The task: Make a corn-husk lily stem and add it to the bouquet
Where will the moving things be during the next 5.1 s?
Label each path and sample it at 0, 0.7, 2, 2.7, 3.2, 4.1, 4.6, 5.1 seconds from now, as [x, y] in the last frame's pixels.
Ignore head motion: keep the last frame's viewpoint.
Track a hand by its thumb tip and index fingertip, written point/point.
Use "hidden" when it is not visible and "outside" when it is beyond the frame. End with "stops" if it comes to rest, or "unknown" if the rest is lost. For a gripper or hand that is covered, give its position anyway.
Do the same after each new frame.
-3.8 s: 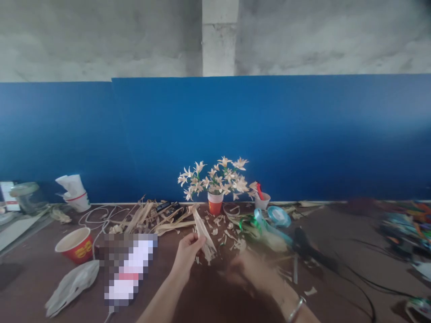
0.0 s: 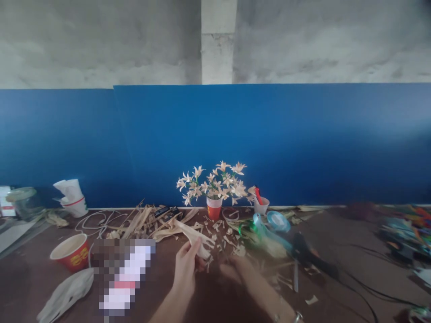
small dark scissors: [228, 254] [216, 266] [215, 267] [216, 267] [218, 269] stops

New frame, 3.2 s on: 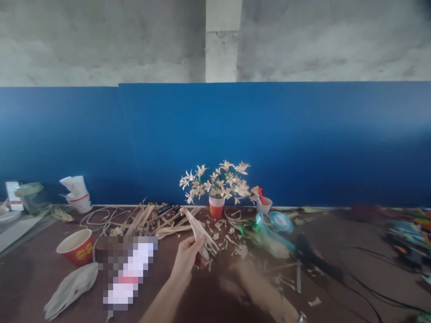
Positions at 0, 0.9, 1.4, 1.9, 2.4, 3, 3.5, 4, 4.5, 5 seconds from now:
pale corn husk piece: [199, 231] [196, 231] [195, 231] [198, 232] [195, 230] [192, 234] [191, 235] [189, 239] [188, 234] [213, 242]
small dark scissors: [220, 267] [222, 269] [221, 268] [222, 267] [222, 266] [220, 265] [219, 263] [217, 261] [221, 263] [237, 251]
left hand: [204, 235]/[205, 246] [201, 233]/[202, 243] [199, 233]/[201, 241] [205, 235]/[204, 246] [202, 235]/[203, 244] [199, 236]/[201, 248] [198, 237]/[202, 247] [198, 237]/[202, 248] [197, 235]/[200, 243] [224, 256]/[221, 264]
right hand: [220, 287]/[222, 292] [225, 291]/[227, 291] [227, 287]/[226, 288] [227, 284]/[224, 287] [226, 281]/[224, 286] [223, 278]/[221, 284] [224, 278]/[218, 277] [223, 277]/[218, 278] [224, 280]/[224, 283] [226, 250]/[228, 248]

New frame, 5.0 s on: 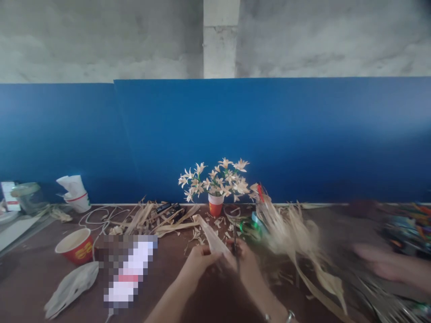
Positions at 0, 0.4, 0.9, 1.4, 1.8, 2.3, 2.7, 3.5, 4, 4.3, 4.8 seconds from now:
pale corn husk piece: [213, 239] [195, 229] [190, 231] [190, 232] [189, 232] [191, 232] [195, 232] [200, 239] [197, 236] [207, 241] [219, 249]
small dark scissors: [236, 248] [227, 252] [215, 265] [215, 264] [215, 263] [216, 263] [218, 264] [221, 264] [221, 264] [229, 248] [236, 248]
left hand: [223, 253]/[221, 261] [206, 239]/[200, 245] [203, 238]/[195, 245] [203, 236]/[198, 245] [203, 236]/[198, 244] [203, 236]/[199, 243] [204, 239]/[199, 243] [204, 245]/[201, 248] [198, 242]/[195, 243] [211, 245]/[204, 249] [220, 256]/[222, 249]
right hand: [226, 246]/[227, 245] [223, 256]/[223, 256] [213, 280]/[214, 284] [214, 278]/[215, 283] [214, 279]/[217, 284] [215, 278]/[216, 284] [220, 281]/[220, 285] [226, 288]/[229, 291] [229, 292]/[230, 293] [221, 261]/[225, 251] [227, 255]/[229, 250]

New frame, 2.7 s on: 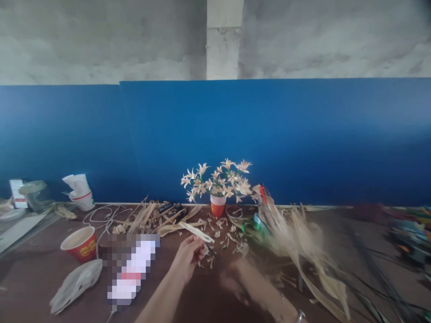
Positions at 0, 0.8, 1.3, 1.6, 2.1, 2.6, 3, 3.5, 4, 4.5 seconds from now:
pale corn husk piece: [197, 232] [202, 240] [199, 236] [209, 242] [221, 250] [207, 235] [217, 242] [216, 245] [218, 248] [212, 248]
small dark scissors: [220, 265] [223, 265] [223, 265] [231, 250] [238, 249] [229, 260] [227, 258] [227, 257] [233, 253] [235, 250]
left hand: [206, 240]/[200, 244] [206, 246]/[203, 249] [200, 243]/[197, 244] [212, 246]/[206, 249] [222, 257]/[224, 250] [203, 239]/[201, 245] [213, 247]/[210, 256] [217, 249]/[210, 257] unknown
right hand: [221, 282]/[222, 287] [228, 289]/[230, 293] [230, 294]/[231, 295] [223, 263]/[227, 252] [229, 257]/[231, 252] [225, 272]/[223, 265] [223, 270]/[223, 274] [222, 269]/[226, 276] [230, 259]/[226, 249] [231, 251]/[230, 247]

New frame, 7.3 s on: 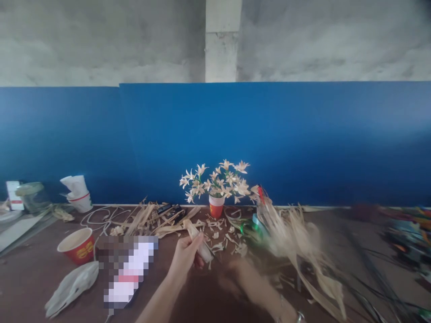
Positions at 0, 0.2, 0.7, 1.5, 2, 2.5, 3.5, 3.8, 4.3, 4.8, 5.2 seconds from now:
right hand: [219, 281]/[222, 289] [223, 284]/[225, 291] [225, 290]/[226, 293] [228, 288]/[228, 294] [228, 286]/[230, 294] [226, 282]/[227, 289] [224, 279]/[224, 288] [224, 281]/[223, 286] [225, 280]/[225, 289] [225, 279]/[225, 289] [225, 277]/[226, 282]

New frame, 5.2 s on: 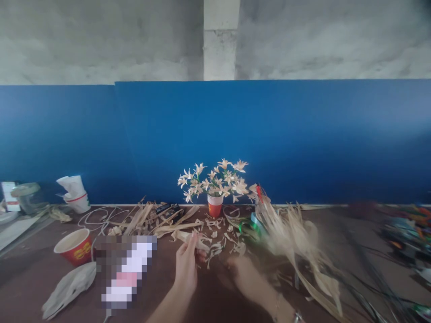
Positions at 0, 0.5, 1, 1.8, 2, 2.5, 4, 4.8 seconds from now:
left hand: [198, 235]/[202, 237] [199, 235]/[199, 237] [204, 236]/[203, 242] [205, 236]/[203, 242] [205, 237]/[204, 241] [205, 236]/[203, 243] [205, 241]/[205, 249] [204, 240]/[204, 249]
right hand: [224, 276]/[224, 281] [222, 273]/[223, 277] [219, 276]/[221, 279] [221, 276]/[220, 281] [221, 275]/[221, 282] [220, 279]/[221, 280] [227, 284]/[228, 292] [227, 286]/[226, 291]

